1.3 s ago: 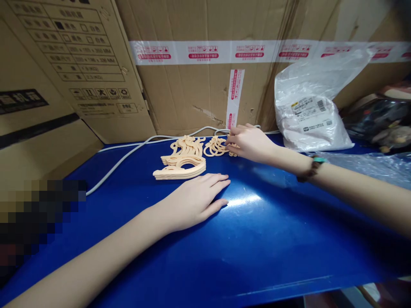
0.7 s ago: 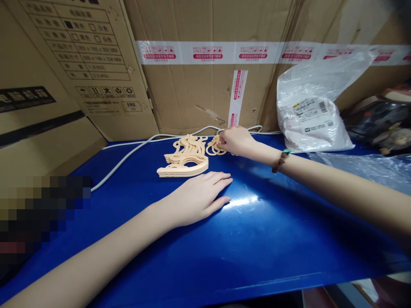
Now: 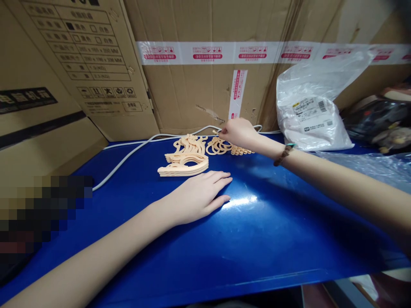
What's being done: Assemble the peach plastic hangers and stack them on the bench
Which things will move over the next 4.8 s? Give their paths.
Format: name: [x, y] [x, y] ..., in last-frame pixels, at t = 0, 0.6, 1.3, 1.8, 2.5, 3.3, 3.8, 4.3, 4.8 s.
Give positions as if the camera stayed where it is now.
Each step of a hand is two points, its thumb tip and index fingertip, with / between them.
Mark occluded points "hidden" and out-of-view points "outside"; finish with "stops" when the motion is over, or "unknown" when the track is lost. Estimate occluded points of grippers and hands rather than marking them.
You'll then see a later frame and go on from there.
peach plastic hanger hook: [219, 132] [240, 169] [247, 186] [248, 183] [248, 183] [239, 155] [241, 155] stops
curved peach hanger arm: [248, 151] [248, 151] [248, 151] [254, 141] [261, 153] [225, 213] [225, 213] [232, 197] [219, 194]
left hand: [231, 198]/[233, 181] [232, 194]/[237, 188] [233, 195]/[234, 191] [233, 196]/[234, 192] [234, 195]/[235, 192] [225, 174]/[225, 167] [232, 183]/[232, 165] [238, 204]/[239, 199] [234, 199]/[226, 187]
right hand: [221, 133]/[225, 135] [245, 176]/[247, 178] [254, 186]/[247, 189] [258, 151]/[250, 138] [267, 150]/[260, 148] [241, 179]/[224, 164] [242, 164]/[232, 163] [241, 163]/[241, 168] [238, 170]/[239, 169]

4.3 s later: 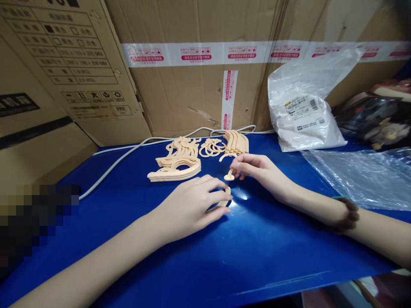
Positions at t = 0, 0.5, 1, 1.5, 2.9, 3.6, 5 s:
curved peach hanger arm: [222, 203] [209, 200] [210, 195] [207, 190] [206, 185] stops
left hand: [229, 210]/[231, 204] [225, 204]/[218, 191] [220, 195]/[216, 194] [225, 192]/[224, 189] [222, 183]/[219, 189] [221, 188]/[219, 193] [220, 189]/[218, 191]
right hand: [232, 166]/[232, 172] [229, 173]/[230, 172] [227, 174]/[230, 171] [231, 171]/[230, 166] [230, 173]/[225, 169] [230, 177]/[224, 174] [229, 178]/[226, 178]

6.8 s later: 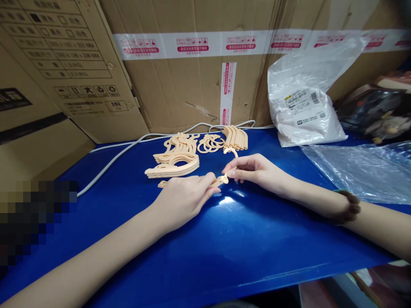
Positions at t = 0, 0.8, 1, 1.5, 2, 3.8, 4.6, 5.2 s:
peach plastic hanger hook: [236, 155] [238, 155] [237, 156] [239, 155] [241, 154] [222, 160] stops
curved peach hanger arm: [209, 184] [209, 186] [209, 186] [209, 186] [210, 185] [199, 206] stops
curved peach hanger arm: [245, 137] [245, 137] [245, 137] [245, 137] [245, 137] [278, 175] [238, 175] [242, 175]
left hand: [217, 188]/[209, 189] [217, 189]/[207, 190] [218, 189]/[207, 190] [218, 190]/[209, 190] [216, 188]/[207, 189] [224, 181]/[224, 182] [222, 179]/[222, 180] [221, 178]/[222, 180]
right hand: [226, 176]/[224, 177] [227, 176]/[224, 178] [226, 177]/[224, 179] [228, 175]/[225, 178] [229, 174]/[224, 177] [256, 156]/[277, 158] [231, 168]/[236, 179] [235, 162]/[238, 179]

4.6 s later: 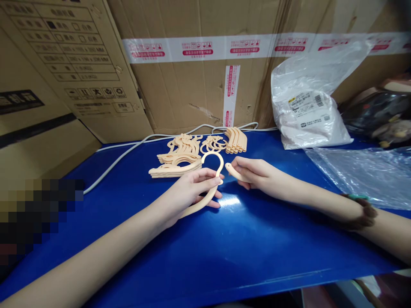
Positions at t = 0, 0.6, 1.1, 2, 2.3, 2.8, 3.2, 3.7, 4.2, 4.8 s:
curved peach hanger arm: [240, 176] [244, 176] [237, 183] [238, 183] [239, 184] [241, 184] [240, 185] [239, 186] [241, 187] [242, 189]
right hand: [233, 169]/[239, 180] [237, 163]/[240, 180] [227, 186]/[235, 193] [227, 190]/[230, 190] [227, 191]/[228, 187] [227, 190]/[228, 185] [227, 192]/[230, 189] [226, 192]/[233, 196] [225, 190]/[241, 197] [227, 195]/[237, 200]

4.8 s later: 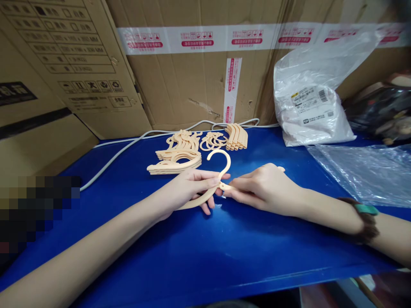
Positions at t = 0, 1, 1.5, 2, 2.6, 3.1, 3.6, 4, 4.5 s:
peach plastic hanger hook: [229, 158] [231, 165] [233, 167] [228, 162] [224, 158] [228, 164] stops
curved peach hanger arm: [196, 202] [199, 204] [199, 205] [200, 204] [224, 193] [230, 186] [231, 185] [231, 185] [224, 185]
curved peach hanger arm: [243, 187] [243, 172] [242, 168] [231, 162] [225, 152] [227, 158] [229, 161] stops
left hand: [223, 182]/[232, 179] [229, 187]/[228, 196] [232, 190]/[226, 201] [232, 190]/[227, 198] [228, 198]/[231, 190] [221, 188]/[221, 188] [218, 187]/[227, 185] [222, 185]/[228, 180] [185, 135]/[185, 137]
right hand: [228, 193]/[238, 198] [228, 195]/[241, 174] [228, 198]/[223, 158] [228, 193]/[224, 166] [238, 169]/[235, 170] [245, 164]/[237, 167] [246, 164]/[237, 167] [241, 164]/[236, 166] [228, 186]/[231, 186]

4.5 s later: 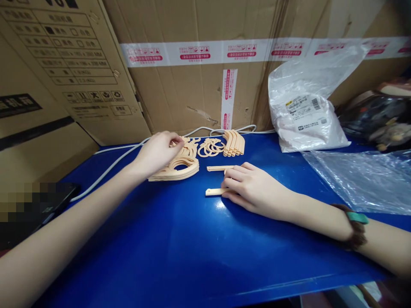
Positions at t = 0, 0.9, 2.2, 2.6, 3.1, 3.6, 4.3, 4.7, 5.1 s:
peach plastic hanger hook: [227, 171] [228, 167] [235, 164] [239, 162] [238, 164] [238, 166] [233, 170] stops
curved peach hanger arm: [220, 192] [220, 187] [222, 183] [231, 181] [232, 183] [229, 183] [229, 191] stops
curved peach hanger arm: [227, 168] [230, 165] [237, 161] [240, 158] [241, 162] [241, 163] [235, 162] stops
peach hanger end piece: hidden [178, 140] hidden [219, 194] [206, 189] [204, 182] [209, 192] stops
right hand: [224, 193]/[227, 192] [222, 191]/[225, 190] [225, 187]/[227, 188] [231, 185]/[232, 185] [232, 187]/[234, 186] [224, 189]/[226, 189] [224, 197]/[225, 194] [223, 197]/[230, 197] [222, 197]/[232, 199]

